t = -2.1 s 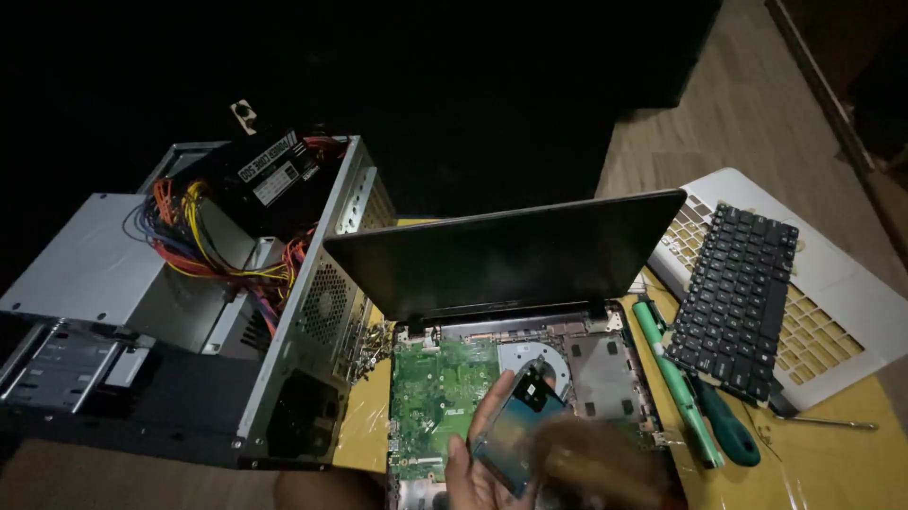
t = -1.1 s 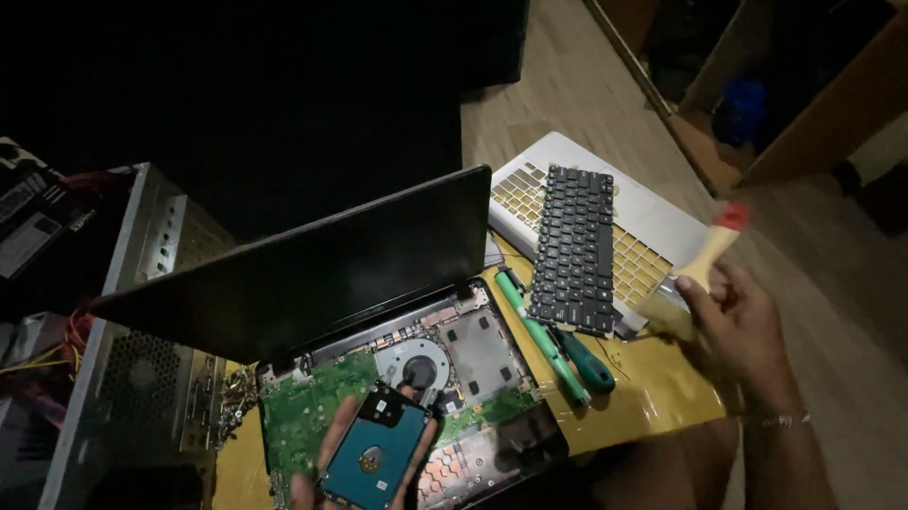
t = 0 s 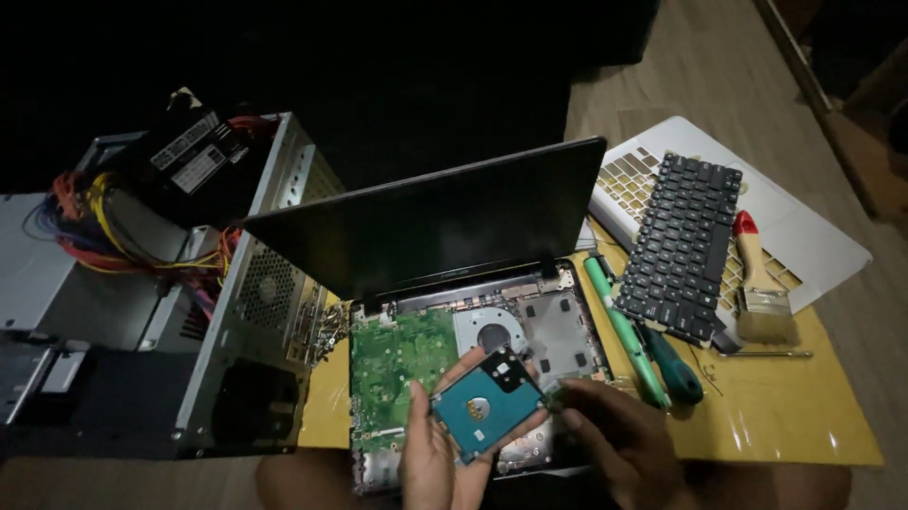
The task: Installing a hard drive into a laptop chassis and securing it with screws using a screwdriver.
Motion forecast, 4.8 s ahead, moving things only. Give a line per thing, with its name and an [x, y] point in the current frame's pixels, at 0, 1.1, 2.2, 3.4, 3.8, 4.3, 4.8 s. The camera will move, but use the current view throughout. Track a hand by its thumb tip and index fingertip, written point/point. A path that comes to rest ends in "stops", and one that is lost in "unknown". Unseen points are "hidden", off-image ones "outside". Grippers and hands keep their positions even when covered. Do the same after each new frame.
silver metal drive bracket with black square: hidden [549, 356] [556, 324] [554, 334] stops
left hand: [411, 379]/[481, 353] [535, 418]/[516, 352] [548, 487]/[534, 403] [550, 425]/[537, 360] [549, 427]/[537, 364] [551, 426]/[539, 363] [556, 431]/[544, 365]
right hand: [573, 416]/[559, 385] [580, 349]/[582, 311] [579, 308]/[571, 278] [572, 317]/[563, 288] [572, 317]/[563, 284] [572, 313]/[563, 285] [570, 315]/[562, 292]

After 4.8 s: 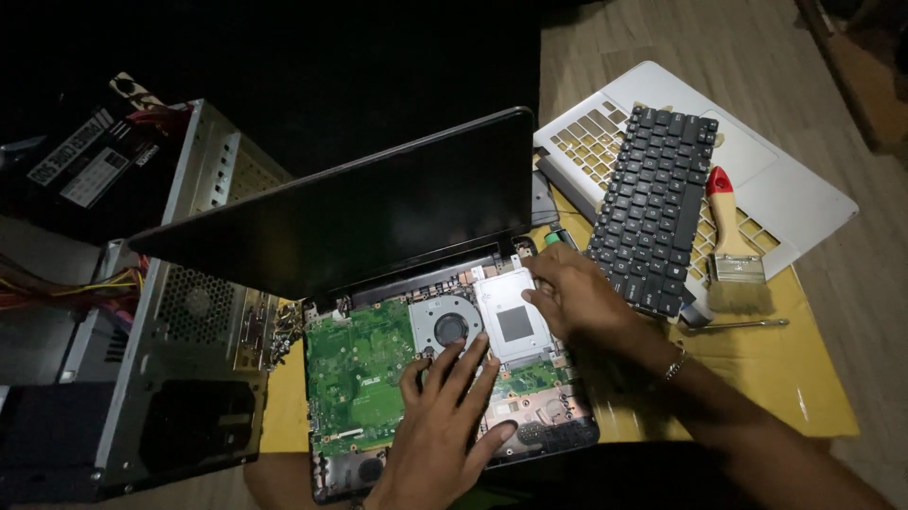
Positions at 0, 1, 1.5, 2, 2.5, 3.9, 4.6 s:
left hand: [512, 424]/[499, 356] [520, 430]/[503, 356] [519, 433]/[498, 361] [519, 392]/[499, 327] [517, 343]/[505, 289] [514, 346]/[513, 290] [493, 370]/[493, 303]

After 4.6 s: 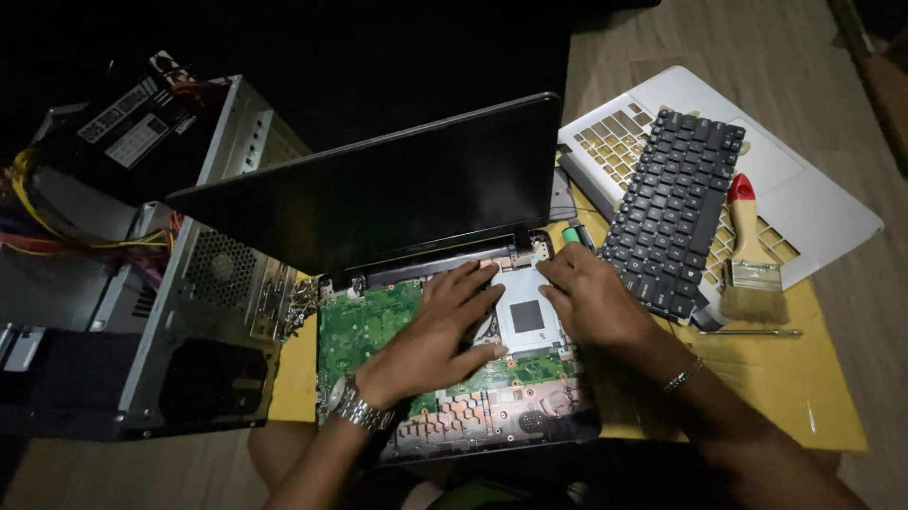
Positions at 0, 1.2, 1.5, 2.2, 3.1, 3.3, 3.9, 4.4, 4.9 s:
left hand: [504, 358]/[508, 293] [504, 291]/[516, 259] [499, 286]/[504, 255] [499, 271]/[494, 254] [505, 290]/[492, 252] [503, 285]/[489, 251] [506, 285]/[492, 253] [503, 289]/[492, 257] [484, 275]/[481, 256]

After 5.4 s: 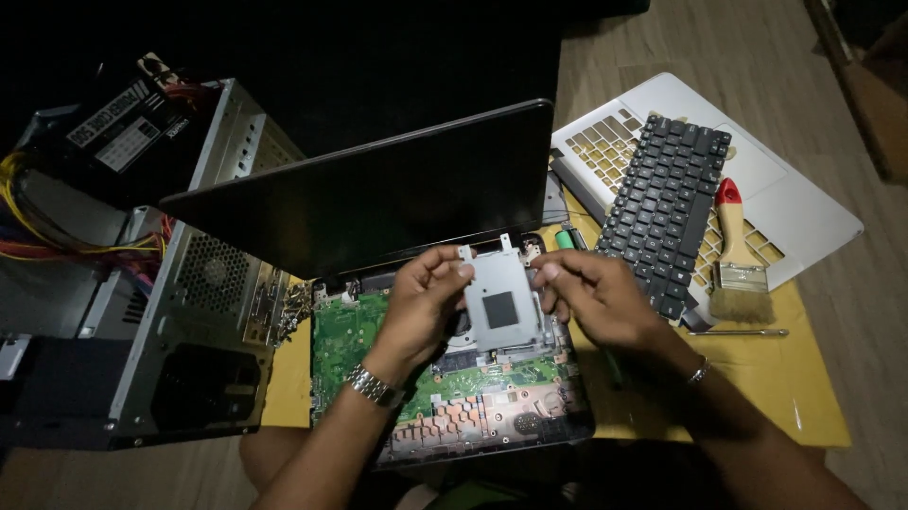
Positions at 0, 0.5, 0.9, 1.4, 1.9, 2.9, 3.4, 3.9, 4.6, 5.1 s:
silver metal drive bracket with black square: [498, 300] [457, 441] [473, 486] hidden hidden hidden hidden hidden hidden hidden
left hand: [470, 268]/[472, 254] [503, 389]/[503, 355] [526, 457]/[519, 375] [526, 467]/[521, 368] [526, 467]/[519, 371] stops
right hand: [549, 273]/[530, 268] [532, 306]/[528, 269] [515, 307]/[520, 281] [512, 311]/[509, 270] [510, 293]/[499, 269] [508, 279]/[498, 271] [506, 279]/[497, 272] [505, 281]/[493, 272] [507, 299]/[496, 274] [511, 289]/[494, 273]

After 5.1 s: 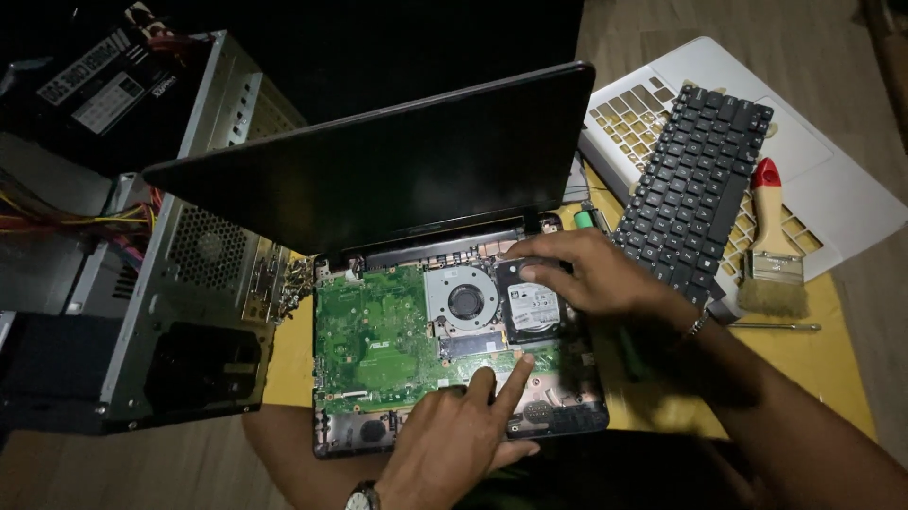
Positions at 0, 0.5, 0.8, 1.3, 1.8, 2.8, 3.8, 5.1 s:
left hand: [534, 453]/[524, 358] [534, 452]/[527, 358] [533, 451]/[527, 359] [533, 451]/[529, 359] [535, 451]/[528, 359] [536, 446]/[528, 358] [536, 449]/[530, 360] [580, 471]/[571, 357]
right hand: [525, 272]/[506, 254] [527, 259]/[508, 244] [526, 264]/[506, 248] [527, 262]/[509, 247] [528, 260]/[508, 247] [521, 278]/[504, 253] [520, 292]/[513, 254] [528, 287]/[514, 250]

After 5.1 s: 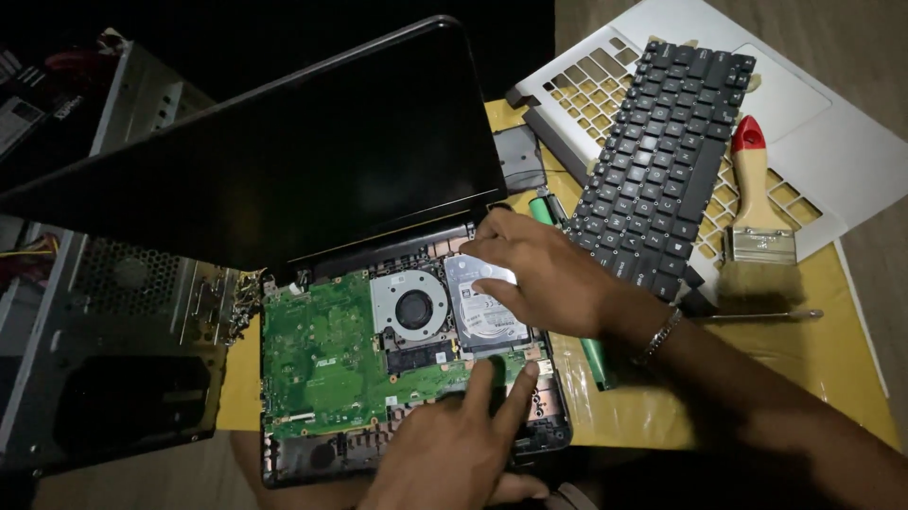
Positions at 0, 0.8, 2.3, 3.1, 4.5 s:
silver metal drive bracket with black square: hidden hidden hidden [383, 440] [484, 299]
left hand: [543, 496]/[533, 364] [542, 463]/[545, 379] [524, 475]/[495, 383] [366, 356]/[389, 376] [457, 368]/[451, 276]
right hand: [479, 290]/[462, 250] [478, 291]/[467, 253] [491, 304]/[477, 264] [478, 268]/[469, 268] [514, 259]/[502, 235]

